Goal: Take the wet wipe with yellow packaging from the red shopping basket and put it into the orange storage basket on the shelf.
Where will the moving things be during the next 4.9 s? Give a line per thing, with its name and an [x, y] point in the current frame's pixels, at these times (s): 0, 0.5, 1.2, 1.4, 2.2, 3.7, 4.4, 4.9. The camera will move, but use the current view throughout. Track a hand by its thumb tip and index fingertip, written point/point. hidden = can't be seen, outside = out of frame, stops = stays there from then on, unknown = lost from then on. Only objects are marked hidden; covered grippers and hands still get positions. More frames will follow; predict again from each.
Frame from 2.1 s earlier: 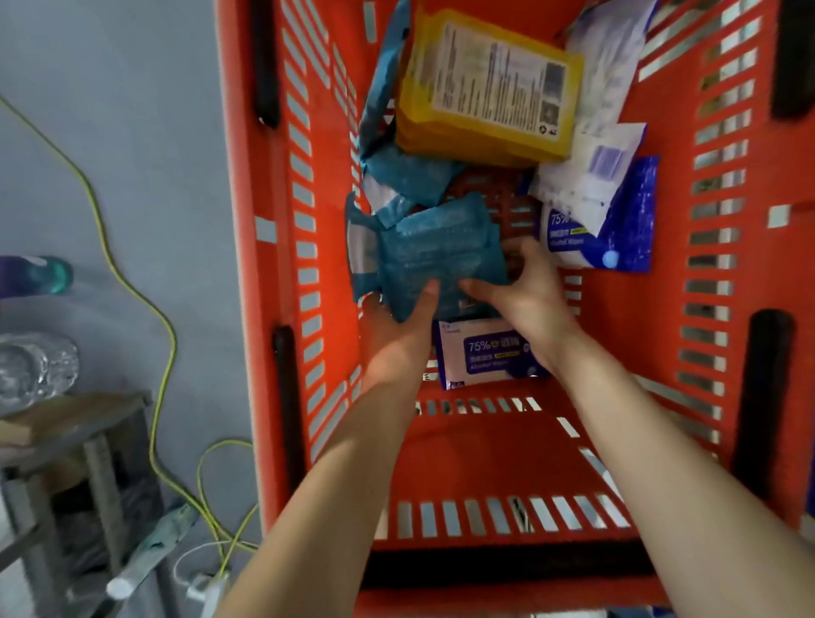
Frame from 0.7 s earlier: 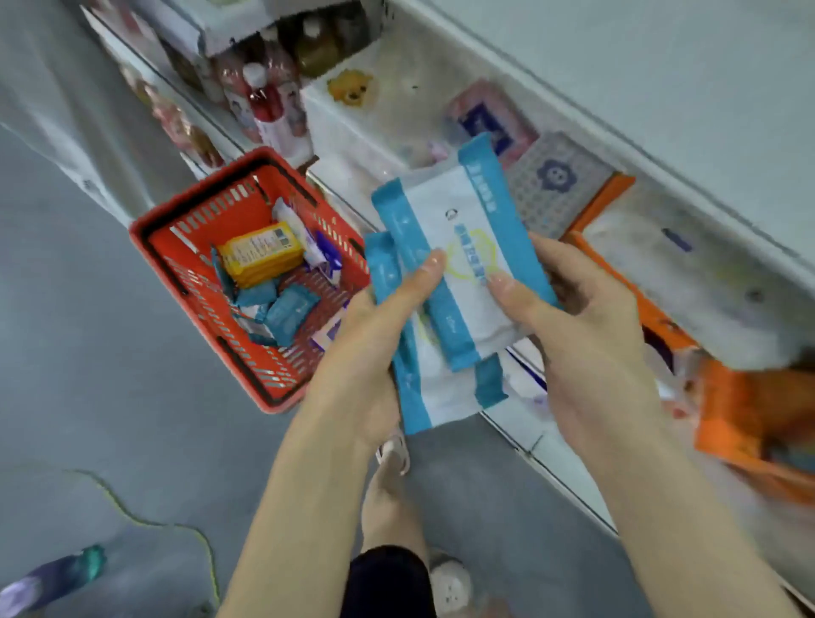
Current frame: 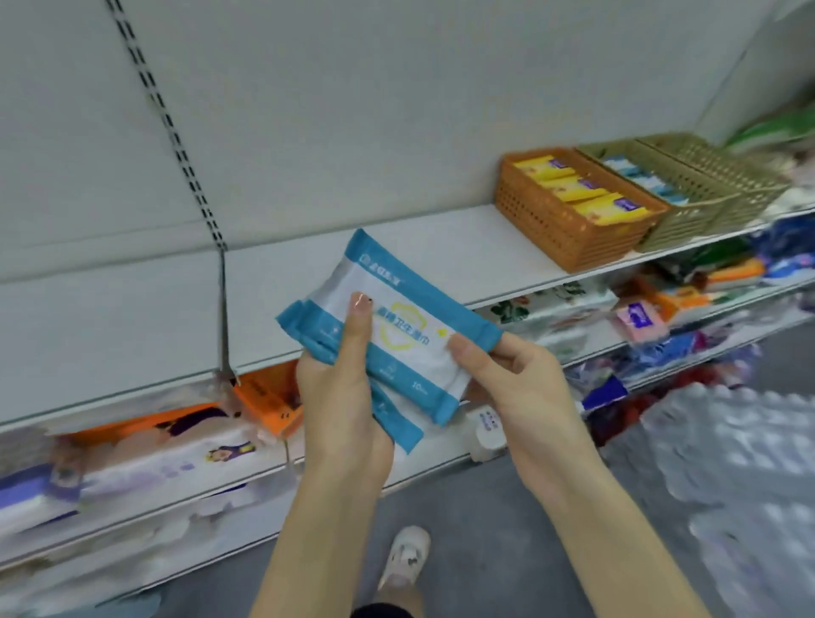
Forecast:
teal and white wet wipe pack: [401, 325] [607, 187] [723, 158] [691, 179] [685, 195] stops
teal and white wet wipe pack: [350, 372] [565, 228] [609, 171] [628, 159] [650, 151] [654, 145] [610, 163] [605, 166]
left hand: [369, 297]/[378, 291] [565, 172]/[572, 175] [604, 150]/[600, 151] [606, 146]/[620, 139] [635, 133]/[640, 138] [630, 140]/[638, 138] [639, 150]/[610, 142] [635, 155]/[607, 150]
right hand: [450, 347]/[437, 333] [623, 203]/[623, 194] [734, 159]/[738, 148] [698, 184]/[692, 155] [710, 133]/[680, 153] [672, 141]/[652, 150] [621, 157]/[629, 143] [608, 165]/[603, 152]

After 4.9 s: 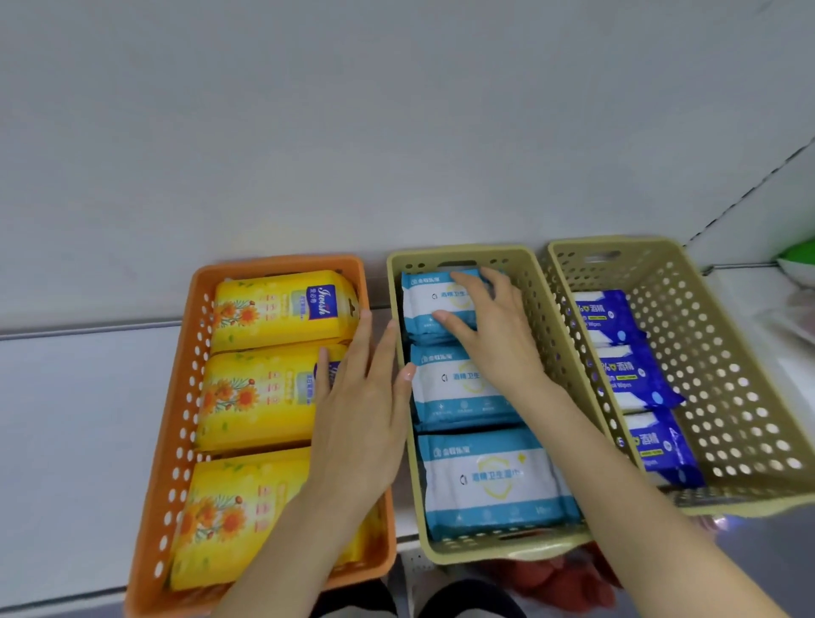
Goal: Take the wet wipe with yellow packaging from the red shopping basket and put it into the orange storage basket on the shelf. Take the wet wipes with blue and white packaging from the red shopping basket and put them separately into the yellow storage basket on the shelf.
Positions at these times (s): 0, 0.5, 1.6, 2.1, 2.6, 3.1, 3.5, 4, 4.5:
left hand: [407, 364]/[395, 308] [328, 393]/[305, 332] outside unknown
right hand: [440, 309]/[456, 269] [419, 328]/[424, 277] outside outside outside outside outside outside outside

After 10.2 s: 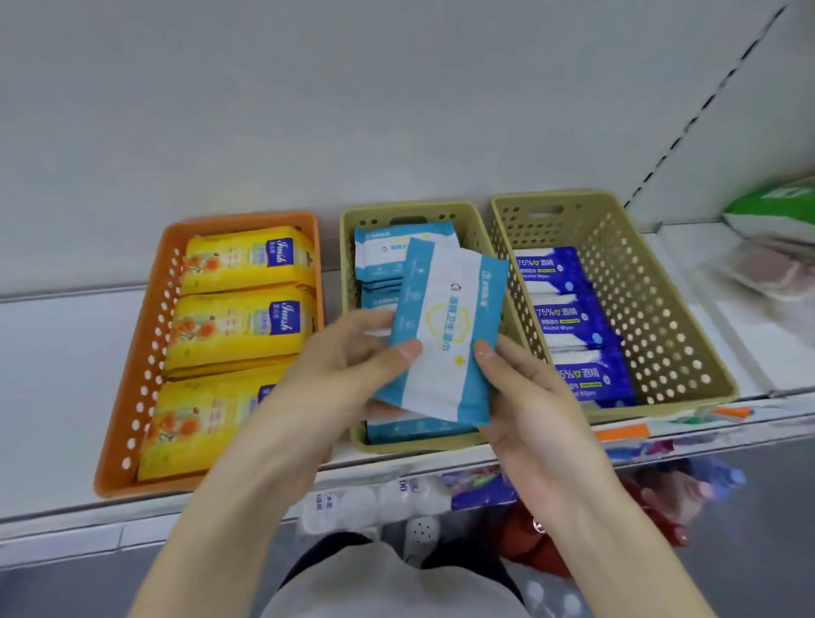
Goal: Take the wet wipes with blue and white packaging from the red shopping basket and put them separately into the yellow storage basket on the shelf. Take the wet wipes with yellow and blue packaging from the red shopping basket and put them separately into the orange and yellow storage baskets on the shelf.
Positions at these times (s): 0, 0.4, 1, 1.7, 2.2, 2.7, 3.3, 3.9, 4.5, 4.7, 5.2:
teal and white wet wipe pack: [446, 331] [421, 353] [468, 308] [416, 313] [413, 317] stops
left hand: [416, 339]/[419, 316] [404, 388]/[390, 377] [344, 372]/[346, 322] [355, 353]/[344, 295] [354, 350]/[345, 297] [301, 360]/[293, 302] outside outside outside outside outside
right hand: [473, 346]/[446, 325] [427, 392]/[420, 348] [487, 280]/[473, 266] [421, 301]/[434, 267] [405, 323]/[409, 279] [406, 302]/[404, 263] outside outside outside outside outside

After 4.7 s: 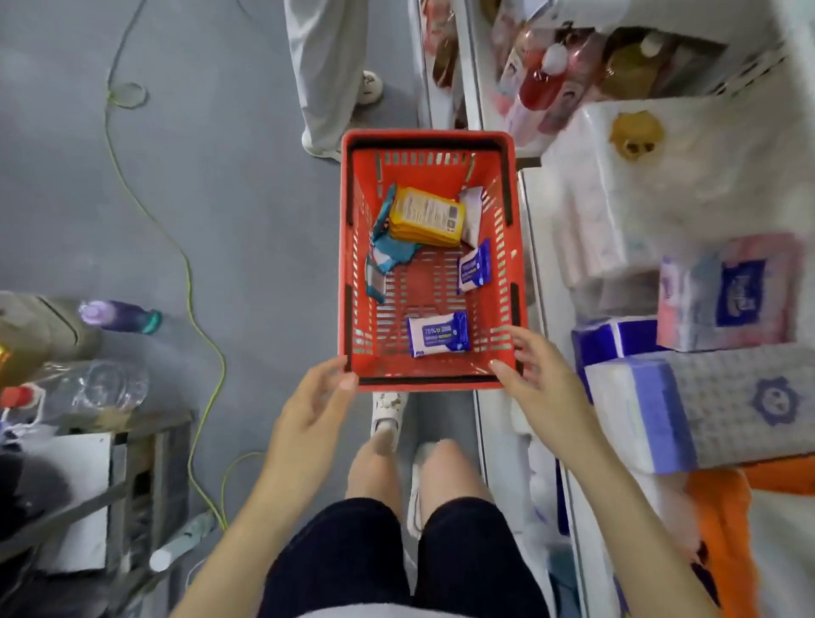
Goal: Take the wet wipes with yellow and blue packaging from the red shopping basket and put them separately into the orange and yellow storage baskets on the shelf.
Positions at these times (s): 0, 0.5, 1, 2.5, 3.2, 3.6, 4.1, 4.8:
yellow wet wipe pack: [428, 213] [428, 213] [420, 214] outside hidden hidden hidden hidden
teal and white wet wipe pack: [383, 213] [383, 213] [385, 195] outside hidden hidden hidden hidden
left hand: [358, 374]/[360, 358] [394, 206]/[378, 202] [383, 194]/[384, 197] outside unknown
right hand: [492, 360]/[501, 323] [423, 230]/[439, 202] [421, 229]/[434, 191] unknown

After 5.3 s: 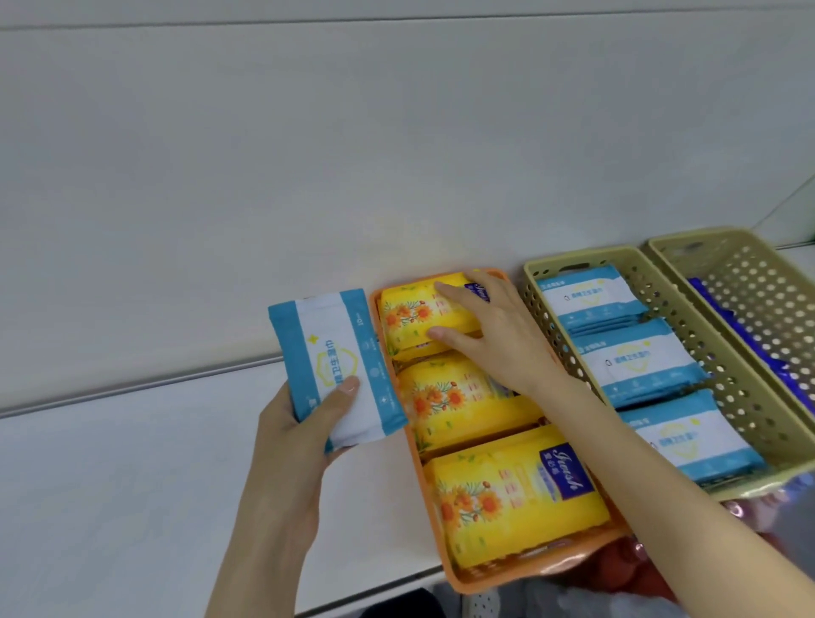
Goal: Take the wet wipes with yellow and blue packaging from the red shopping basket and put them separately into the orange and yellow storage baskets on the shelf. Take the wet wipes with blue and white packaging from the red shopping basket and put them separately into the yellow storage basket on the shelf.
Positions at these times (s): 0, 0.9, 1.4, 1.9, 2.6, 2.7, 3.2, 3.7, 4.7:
teal and white wet wipe pack: [337, 368] [664, 400] [754, 349] [651, 397] [647, 436] [647, 436] [644, 430] [644, 430] hidden
left hand: [353, 379]/[348, 352] [691, 402]/[678, 387] [637, 387]/[637, 359] [626, 387]/[608, 351] [624, 387]/[602, 365] [624, 388]/[602, 366] [628, 417]/[607, 390] [598, 523]/[573, 476] outside
right hand: [433, 328]/[441, 278] outside/[795, 353] outside [720, 407]/[692, 341] [679, 457]/[637, 414] [679, 457]/[636, 414] [658, 404]/[609, 365] [680, 462]/[625, 378] outside

